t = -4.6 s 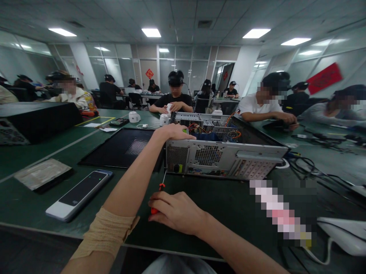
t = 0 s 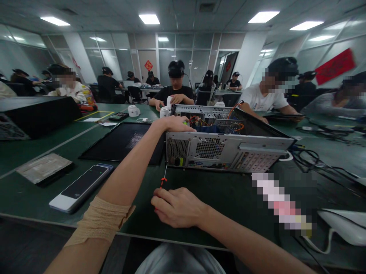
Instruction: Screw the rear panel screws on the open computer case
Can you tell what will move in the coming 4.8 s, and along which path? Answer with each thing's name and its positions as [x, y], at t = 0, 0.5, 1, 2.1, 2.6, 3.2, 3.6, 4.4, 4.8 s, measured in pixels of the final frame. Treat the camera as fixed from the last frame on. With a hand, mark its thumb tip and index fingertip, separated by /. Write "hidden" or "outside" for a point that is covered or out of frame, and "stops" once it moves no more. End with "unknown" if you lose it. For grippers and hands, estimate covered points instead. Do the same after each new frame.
right hand: [156, 209]/[153, 202] [156, 213]/[157, 202] [161, 210]/[156, 200] [158, 215]/[157, 194] [159, 208]/[157, 196] [166, 208]/[158, 202] [156, 214]/[157, 204] [154, 213]/[152, 200] [157, 215]/[158, 201]

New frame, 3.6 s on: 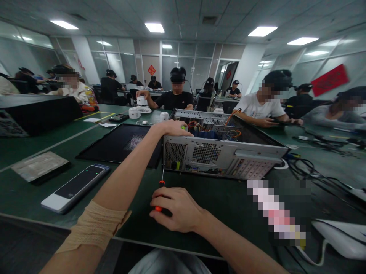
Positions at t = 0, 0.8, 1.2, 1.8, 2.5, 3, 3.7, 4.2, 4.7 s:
right hand: [151, 217]/[152, 207] [148, 217]/[148, 203] [151, 219]/[153, 204] [151, 217]/[149, 201] [152, 216]/[153, 198] [152, 214]/[151, 203] [156, 218]/[152, 210] [150, 220]/[154, 206] [150, 216]/[149, 205]

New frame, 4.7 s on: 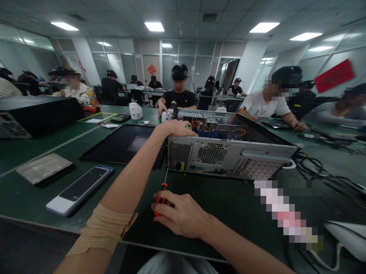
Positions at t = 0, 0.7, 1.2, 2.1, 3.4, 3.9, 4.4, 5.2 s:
right hand: [155, 219]/[154, 208] [152, 224]/[156, 209] [153, 221]/[155, 208] [155, 220]/[155, 204] [151, 224]/[156, 205] [155, 214]/[153, 204] [155, 218]/[157, 200] [159, 213]/[155, 207]

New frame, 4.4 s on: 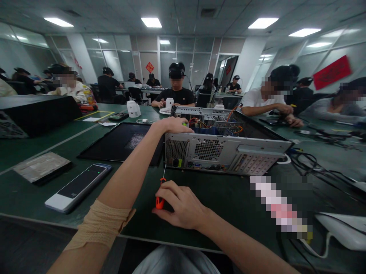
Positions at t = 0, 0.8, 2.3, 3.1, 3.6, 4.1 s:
right hand: [153, 213]/[155, 196] [156, 208]/[152, 202] [156, 208]/[155, 195] [159, 207]/[153, 201] [154, 213]/[157, 201] [155, 211]/[155, 202]

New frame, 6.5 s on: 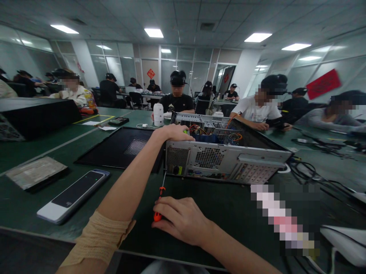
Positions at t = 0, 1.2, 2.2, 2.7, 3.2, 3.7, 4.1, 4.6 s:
right hand: [152, 227]/[155, 210] [159, 223]/[151, 216] [151, 228]/[150, 213] [151, 229]/[153, 211] [153, 224]/[148, 207] [153, 226]/[154, 209] [148, 233]/[154, 209] [149, 227]/[150, 212]

